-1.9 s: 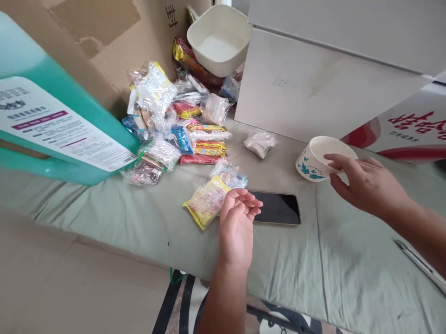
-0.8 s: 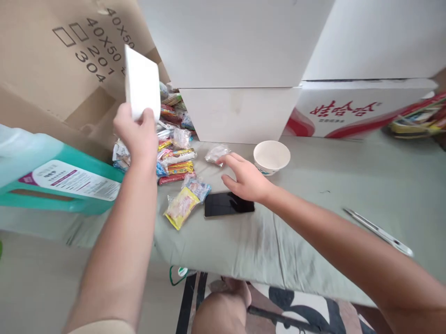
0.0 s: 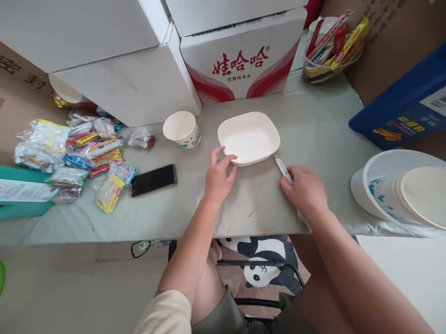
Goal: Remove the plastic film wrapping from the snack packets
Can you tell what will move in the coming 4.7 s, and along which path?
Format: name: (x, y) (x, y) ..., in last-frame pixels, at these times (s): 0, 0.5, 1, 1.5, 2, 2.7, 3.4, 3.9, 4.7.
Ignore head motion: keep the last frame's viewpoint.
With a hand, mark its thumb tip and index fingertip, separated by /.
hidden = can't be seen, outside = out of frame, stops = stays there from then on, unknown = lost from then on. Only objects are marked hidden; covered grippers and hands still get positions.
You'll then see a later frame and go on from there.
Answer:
paper cup with blue print: (182, 130) (182, 130) (196, 138) (201, 136) stops
white utility knife: (284, 171) (277, 175) (277, 175) (277, 175) (277, 175) (298, 172) (244, 195) (272, 180) (265, 182)
brown and green snack packets: (141, 138) (141, 138) (141, 138) (140, 145) (183, 179) (225, 174) (222, 174) (218, 182) (237, 195)
clear plastic film: (141, 137) (141, 137) (141, 137) (138, 145) (183, 176) (226, 172) (225, 172) (221, 178) (239, 183)
left hand: (233, 168)/(236, 160) (198, 184)/(200, 176) (164, 190)/(163, 182) (152, 191)/(150, 186) (175, 181)/(180, 175) (223, 173)/(216, 165) (216, 178)/(210, 166) (214, 190)/(207, 164) (232, 208)/(233, 182)
right hand: (285, 176)/(284, 173) (239, 180)/(238, 170) (196, 154)/(200, 155) (140, 157)/(132, 140) (184, 200)/(177, 178) (296, 181)/(301, 180) (245, 199)/(247, 210) (268, 185)/(271, 174) (265, 182)/(269, 170)

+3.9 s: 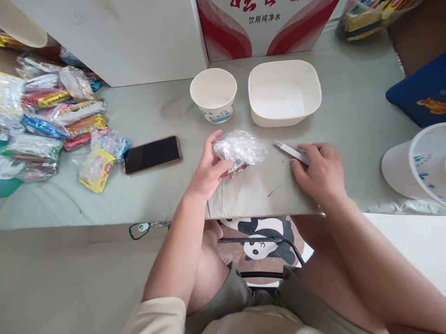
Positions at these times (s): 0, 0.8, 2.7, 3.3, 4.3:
brown and green snack packets: (236, 154) (262, 168) (255, 169) (273, 162) (276, 160)
clear plastic film: (240, 149) (265, 154) (256, 166) (272, 158) (280, 162)
left hand: (235, 162)/(221, 131) (259, 183)/(257, 153) (261, 175)/(242, 152) (253, 177)/(249, 179) (230, 177)/(234, 178)
right hand: (291, 159)/(293, 148) (299, 153)/(301, 140) (249, 179)/(259, 162) (271, 162)/(279, 151) (283, 152)/(283, 147)

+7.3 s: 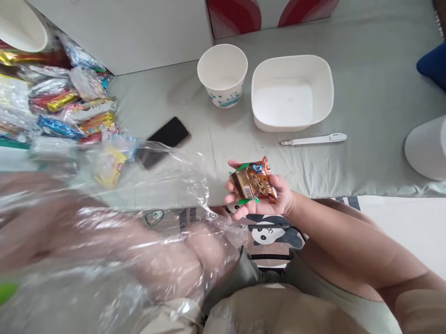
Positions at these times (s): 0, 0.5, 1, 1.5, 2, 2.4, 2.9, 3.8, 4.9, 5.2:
brown and green snack packets: (252, 183) (290, 107) stops
clear plastic film: hidden (189, 170) (205, 163) (226, 161) (233, 153) (226, 155) (228, 160) (252, 170) (306, 166) (303, 177)
right hand: (272, 179)/(229, 166) (275, 117)/(287, 71) (273, 146)/(269, 148) (277, 158)/(297, 116) (267, 187)/(257, 169) (263, 197)/(254, 194) (282, 179)/(272, 179) (317, 152)/(309, 152) (332, 168)/(348, 171) (345, 162)/(357, 167)

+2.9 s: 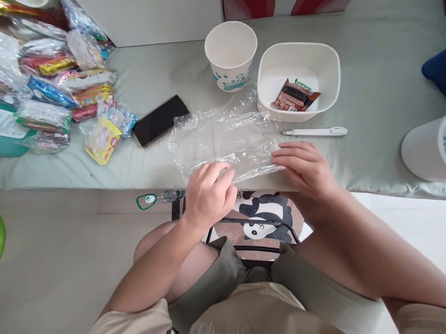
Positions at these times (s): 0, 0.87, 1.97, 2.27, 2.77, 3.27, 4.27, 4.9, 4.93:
clear plastic film: (226, 141) (250, 157) (304, 155) (300, 164) (287, 163) (287, 158) (284, 162) (254, 178) (257, 174)
right hand: (279, 165)/(269, 166) (317, 141)/(308, 142) (330, 158)/(345, 162) (344, 151)/(355, 157) (339, 149)/(340, 152) (341, 140)/(336, 153) (279, 189)/(272, 166) (312, 186)/(287, 200) (317, 184)/(289, 200)

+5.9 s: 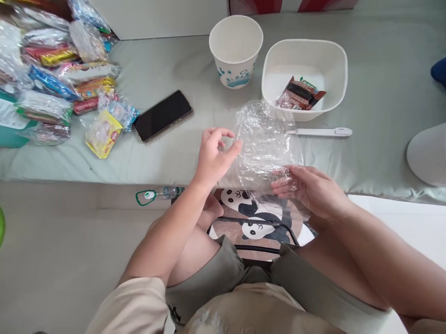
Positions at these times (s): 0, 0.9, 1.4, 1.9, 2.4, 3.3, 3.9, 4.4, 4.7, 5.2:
clear plastic film: (266, 153) (259, 161) (261, 169) (273, 159) (278, 157) (276, 161) (272, 164) (269, 163) (270, 163) (266, 161)
left hand: (240, 143)/(232, 138) (232, 129)/(221, 117) (242, 138)/(233, 128) (255, 141)/(255, 128) (244, 129)/(241, 122) (256, 125)/(255, 133) (251, 152)/(243, 147) (250, 141)/(241, 139) (253, 151)/(243, 138) (243, 134)/(239, 137)
right hand: (281, 165)/(275, 175) (287, 170)/(271, 180) (279, 152)/(265, 163) (292, 148)/(295, 158) (298, 144)/(296, 154) (296, 155)/(291, 166) (291, 162)/(287, 171) (285, 158)/(290, 175) (285, 159)/(288, 174) (285, 157)/(287, 170)

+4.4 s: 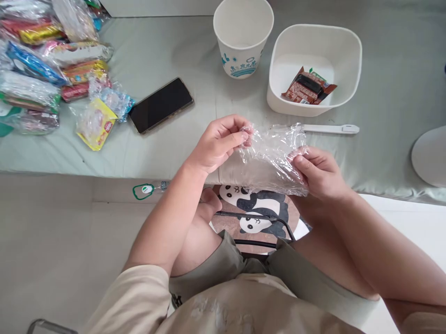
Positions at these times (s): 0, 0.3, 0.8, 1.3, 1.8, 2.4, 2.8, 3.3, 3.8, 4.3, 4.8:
clear plastic film: (274, 160) (275, 160) (271, 158) (270, 153) (270, 155) (276, 141) (289, 149) (319, 178) (294, 156) (264, 150) (271, 158)
left hand: (256, 136)/(245, 134) (257, 147)/(248, 133) (247, 128)/(243, 131) (246, 114)/(236, 123) (259, 133)/(245, 134) (255, 138)/(234, 104) (248, 170)/(261, 161) (258, 197)/(282, 211) (276, 138)/(264, 75) (248, 132)/(244, 113) (255, 141)/(254, 121)
right hand: (292, 156)/(295, 173) (293, 156)/(293, 172) (292, 154)/(291, 167) (291, 147)/(286, 155) (287, 147)/(285, 155) (319, 134)/(310, 125) (316, 175)/(338, 125) unknown

